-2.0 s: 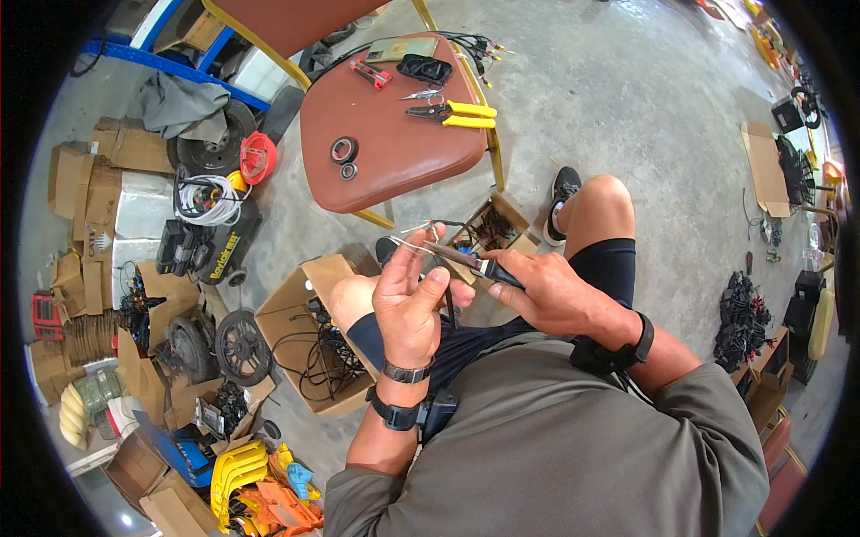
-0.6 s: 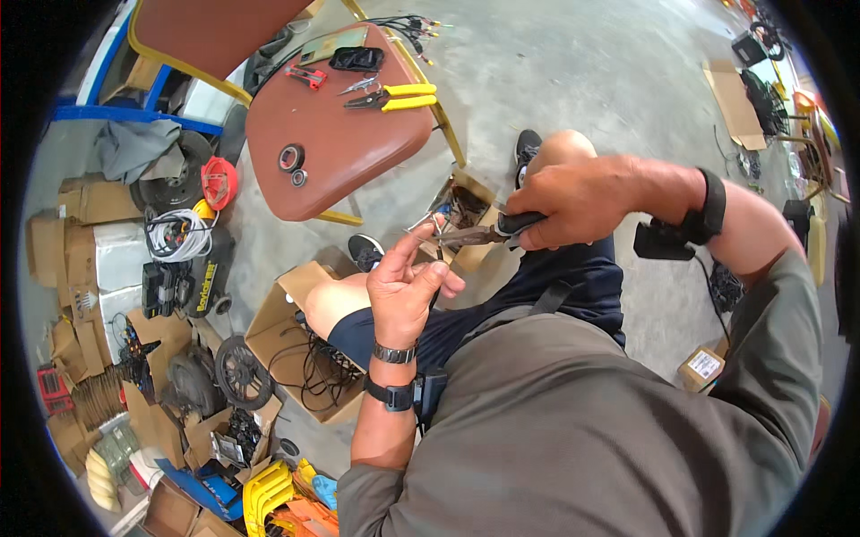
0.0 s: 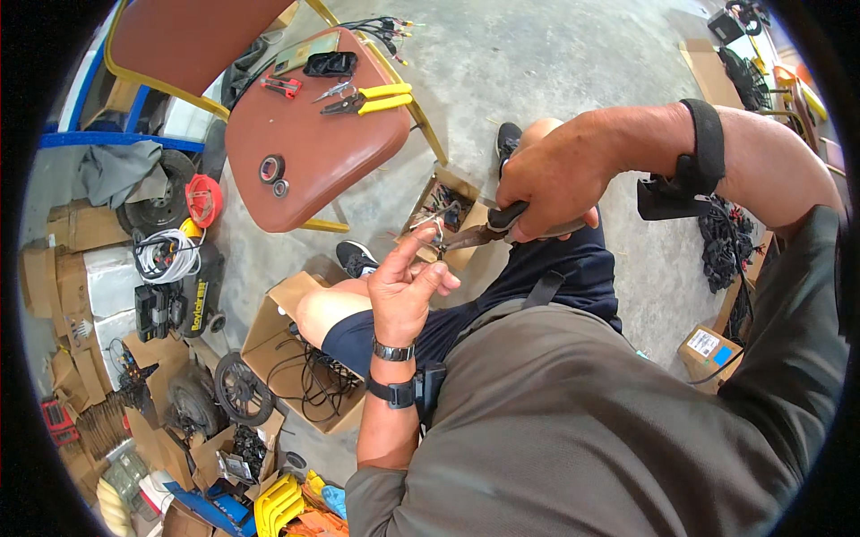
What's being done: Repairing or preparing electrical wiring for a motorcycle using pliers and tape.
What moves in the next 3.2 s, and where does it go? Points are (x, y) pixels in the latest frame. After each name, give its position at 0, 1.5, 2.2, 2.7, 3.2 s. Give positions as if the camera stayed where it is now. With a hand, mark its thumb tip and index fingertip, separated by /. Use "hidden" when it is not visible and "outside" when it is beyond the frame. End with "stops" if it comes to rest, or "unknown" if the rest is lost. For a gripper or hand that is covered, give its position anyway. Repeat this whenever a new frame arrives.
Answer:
long-nose pliers with black and grey handles: (489, 232) (484, 232) (485, 246) (490, 244) (470, 231)
left hand: (442, 268)/(429, 228) (445, 265)/(436, 228) (434, 262)/(419, 233) (442, 264)/(433, 235) (418, 243)/(407, 213)
right hand: (520, 238)/(542, 231) (513, 247)/(539, 244) (511, 261)/(527, 265) (514, 255)/(530, 257) (497, 262)/(504, 239)

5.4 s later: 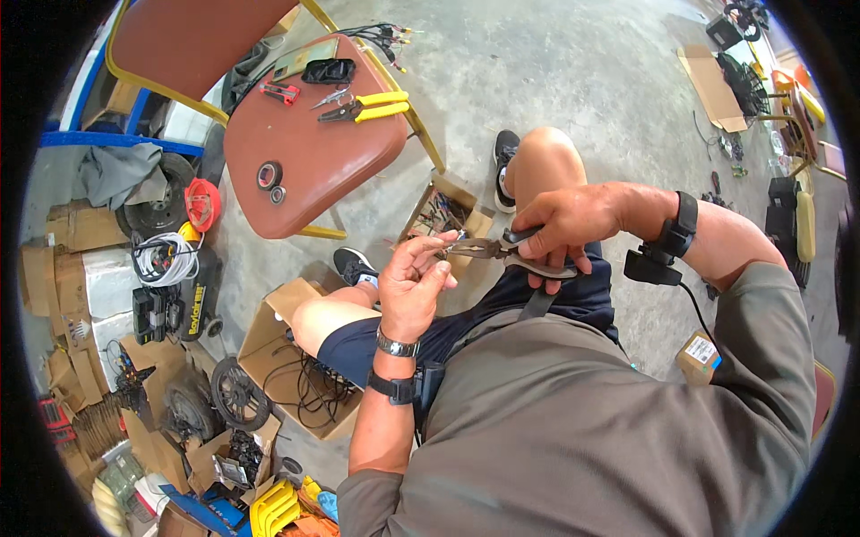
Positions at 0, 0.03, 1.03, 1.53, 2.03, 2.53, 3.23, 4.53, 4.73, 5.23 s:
long-nose pliers with black and grey handles: (503, 250) (503, 250) (498, 253) (479, 254) (467, 251) (445, 235) (442, 234) (499, 252) (498, 252) (488, 246)
short black cable with stripped wire ends: (435, 263) (435, 264) (437, 264) (423, 270) (422, 271) (409, 262) (412, 260) (430, 261) (431, 259) (427, 253)
left hand: (447, 265)/(439, 240) (447, 265)/(439, 240) (447, 265)/(442, 240) (426, 255)/(415, 231) (415, 247)/(405, 228) (394, 235)/(383, 216) (397, 237)/(383, 216) (435, 258)/(426, 240) (436, 257)/(427, 239) (435, 249)/(424, 231)
right hand: (521, 252)/(522, 253) (521, 251)/(524, 256) (516, 260)/(527, 269) (497, 273)/(500, 260) (485, 275)/(482, 251) (459, 259)/(445, 222) (438, 258)/(438, 238) (515, 269)/(530, 268) (514, 269)/(530, 269) (508, 271)/(520, 249)

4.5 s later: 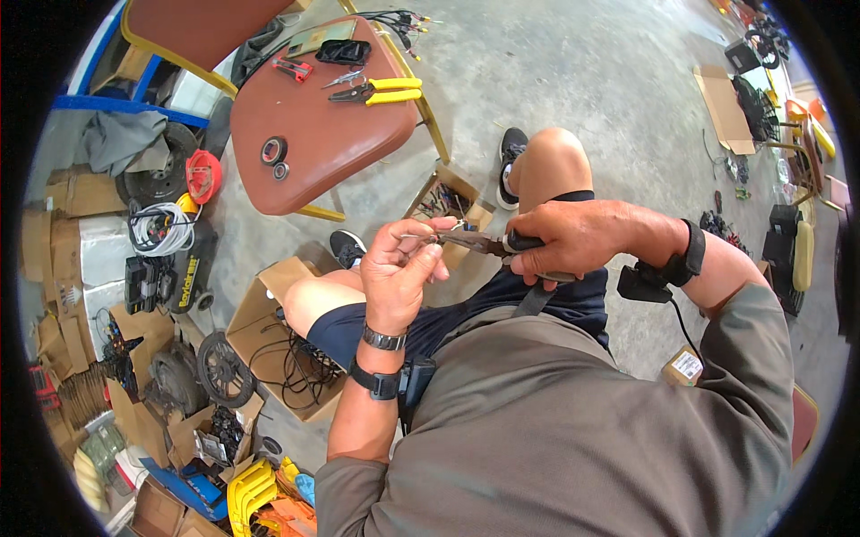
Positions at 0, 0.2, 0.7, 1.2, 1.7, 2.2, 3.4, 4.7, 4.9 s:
long-nose pliers with black and grey handles: (500, 247) (498, 247) (489, 240) (475, 245) (468, 247) (471, 249) (485, 257) (491, 267) (497, 268)
short black cable with stripped wire ends: (430, 250) (431, 248) (428, 242) (414, 258) (402, 259) (400, 251) (405, 263) (406, 271) (412, 271)
left hand: (435, 247)/(427, 228) (436, 247)/(429, 228) (436, 238)/(426, 219) (413, 233)/(401, 219) (407, 238)/(386, 230) (412, 238)/(388, 230) (429, 248)/(414, 247) (433, 258)/(421, 262) (442, 260)/(428, 265)
right hand: (515, 266)/(528, 266) (513, 265)/(528, 268) (506, 267)/(520, 247) (487, 266)/(494, 247) (475, 269)/(486, 253) (476, 271)/(487, 265) (492, 276)/(501, 284) (498, 280)/(507, 295) (505, 278)/(514, 293)

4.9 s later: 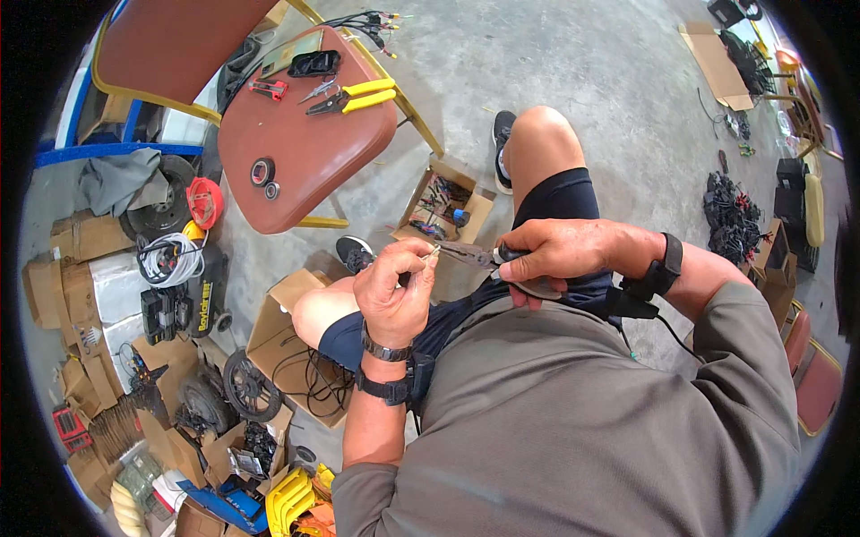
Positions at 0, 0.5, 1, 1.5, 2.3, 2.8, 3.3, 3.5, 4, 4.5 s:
long-nose pliers with black and grey handles: (492, 260) (486, 248) (441, 247) (418, 229) (410, 209) (410, 215) (410, 211) (410, 210) (424, 200) (437, 204)
short black cable with stripped wire ends: (406, 275) (402, 270) (387, 276) (387, 274) (383, 278) (383, 281) (383, 281) (384, 279) (370, 246) (383, 233)
short black cable with blue connector: hidden hidden (418, 218) (403, 201) (407, 176) (407, 178) (406, 178) (406, 177) (406, 174) (408, 191)
left hand: (435, 259)/(420, 267) (424, 252)/(410, 257) (370, 235)/(346, 243) (356, 231)/(335, 239) (351, 242)/(333, 250) (351, 245)/(333, 253) (352, 244)/(332, 251) (353, 243)/(333, 250) (357, 210)/(334, 221) (377, 208)/(367, 201)
right hand: (501, 271)/(513, 284) (501, 269)/(515, 269) (449, 269)/(440, 249) (415, 247)/(397, 210) (406, 224)/(385, 173) (411, 223)/(382, 174) (411, 221)/(381, 175) (414, 222)/(382, 176) (429, 221)/(414, 183) (444, 223)/(438, 198)

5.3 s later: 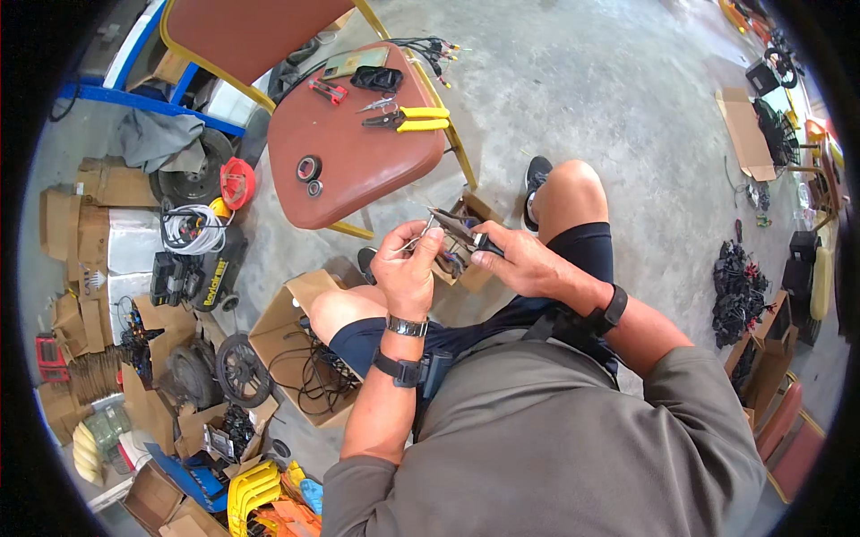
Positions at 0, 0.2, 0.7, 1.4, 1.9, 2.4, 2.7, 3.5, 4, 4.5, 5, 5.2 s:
long-nose pliers with black and grey handles: (473, 239) (479, 246) (488, 251) (495, 255) (492, 257) (494, 257) (498, 249) (468, 265) (469, 265) (479, 278) (477, 297) (466, 280)
short black cable with stripped wire ends: (414, 243) (416, 250) (422, 258) (423, 262) (432, 282) (422, 261) (421, 257) (443, 288) (437, 284) (452, 293) (445, 300) (433, 283)
left hand: (434, 231)/(424, 224) (436, 237)/(429, 235) (441, 247)/(436, 244) (446, 250)/(441, 248) (440, 249)/(436, 248) (444, 251)/(440, 250) (445, 246)/(440, 244) (447, 254)/(452, 260) (432, 249)/(438, 257) (450, 257)/(451, 268) (447, 268)/(448, 278) (439, 266)/(445, 281)
right hand: (477, 257)/(473, 237) (484, 266)/(483, 245) (496, 268)/(489, 252) (503, 276)/(490, 258) (497, 275)/(483, 257) (502, 277)/(488, 249) (502, 272)/(491, 247) (471, 285)/(464, 260) (479, 286)/(482, 269) (485, 300)/(490, 297) (478, 307)/(483, 311) (471, 296)/(471, 296)

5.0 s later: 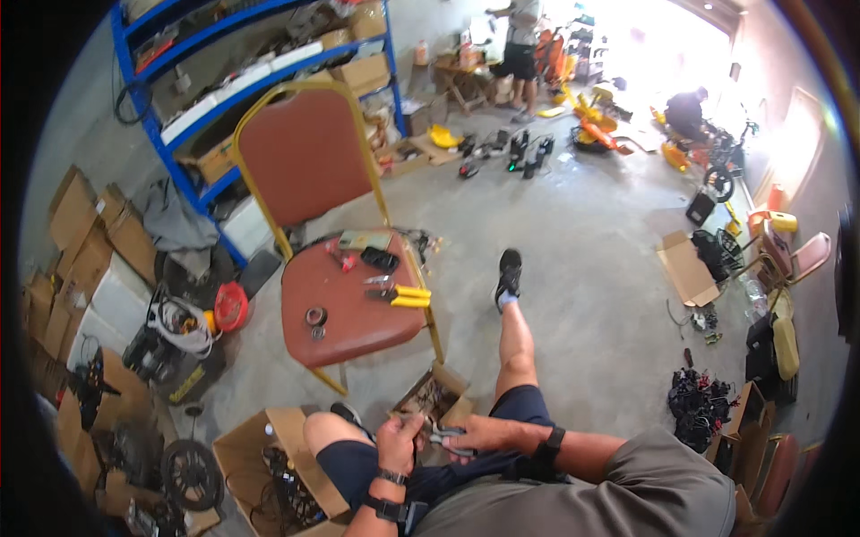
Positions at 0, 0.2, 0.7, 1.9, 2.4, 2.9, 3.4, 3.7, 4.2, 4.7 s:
long-nose pliers with black and grey handles: (442, 436) (433, 421) (413, 287) (432, 386) (457, 423) (446, 429) (449, 427) (450, 428) (464, 426) (477, 429)
short black cable with stripped wire ends: (414, 438) (405, 423) (406, 430) (404, 435) (400, 437) (401, 437) (400, 434) (399, 429) (409, 433) (429, 438)
left hand: (418, 411)/(418, 420) (412, 410)/(415, 423) (420, 428)/(420, 418) (410, 423)/(413, 415) (399, 418)/(401, 411) (401, 418)/(403, 411) (408, 421)/(408, 416) (410, 422)/(409, 417) (423, 429)/(425, 422) (439, 433)/(438, 430)
right hand: (443, 443)/(446, 449) (437, 433)/(437, 436) (409, 289)/(414, 293) (433, 410)/(427, 402) (465, 437)/(461, 437) (460, 443)/(458, 433) (461, 441)/(466, 435) (461, 440)/(468, 436) (474, 435)/(485, 439) (490, 434)/(499, 439)

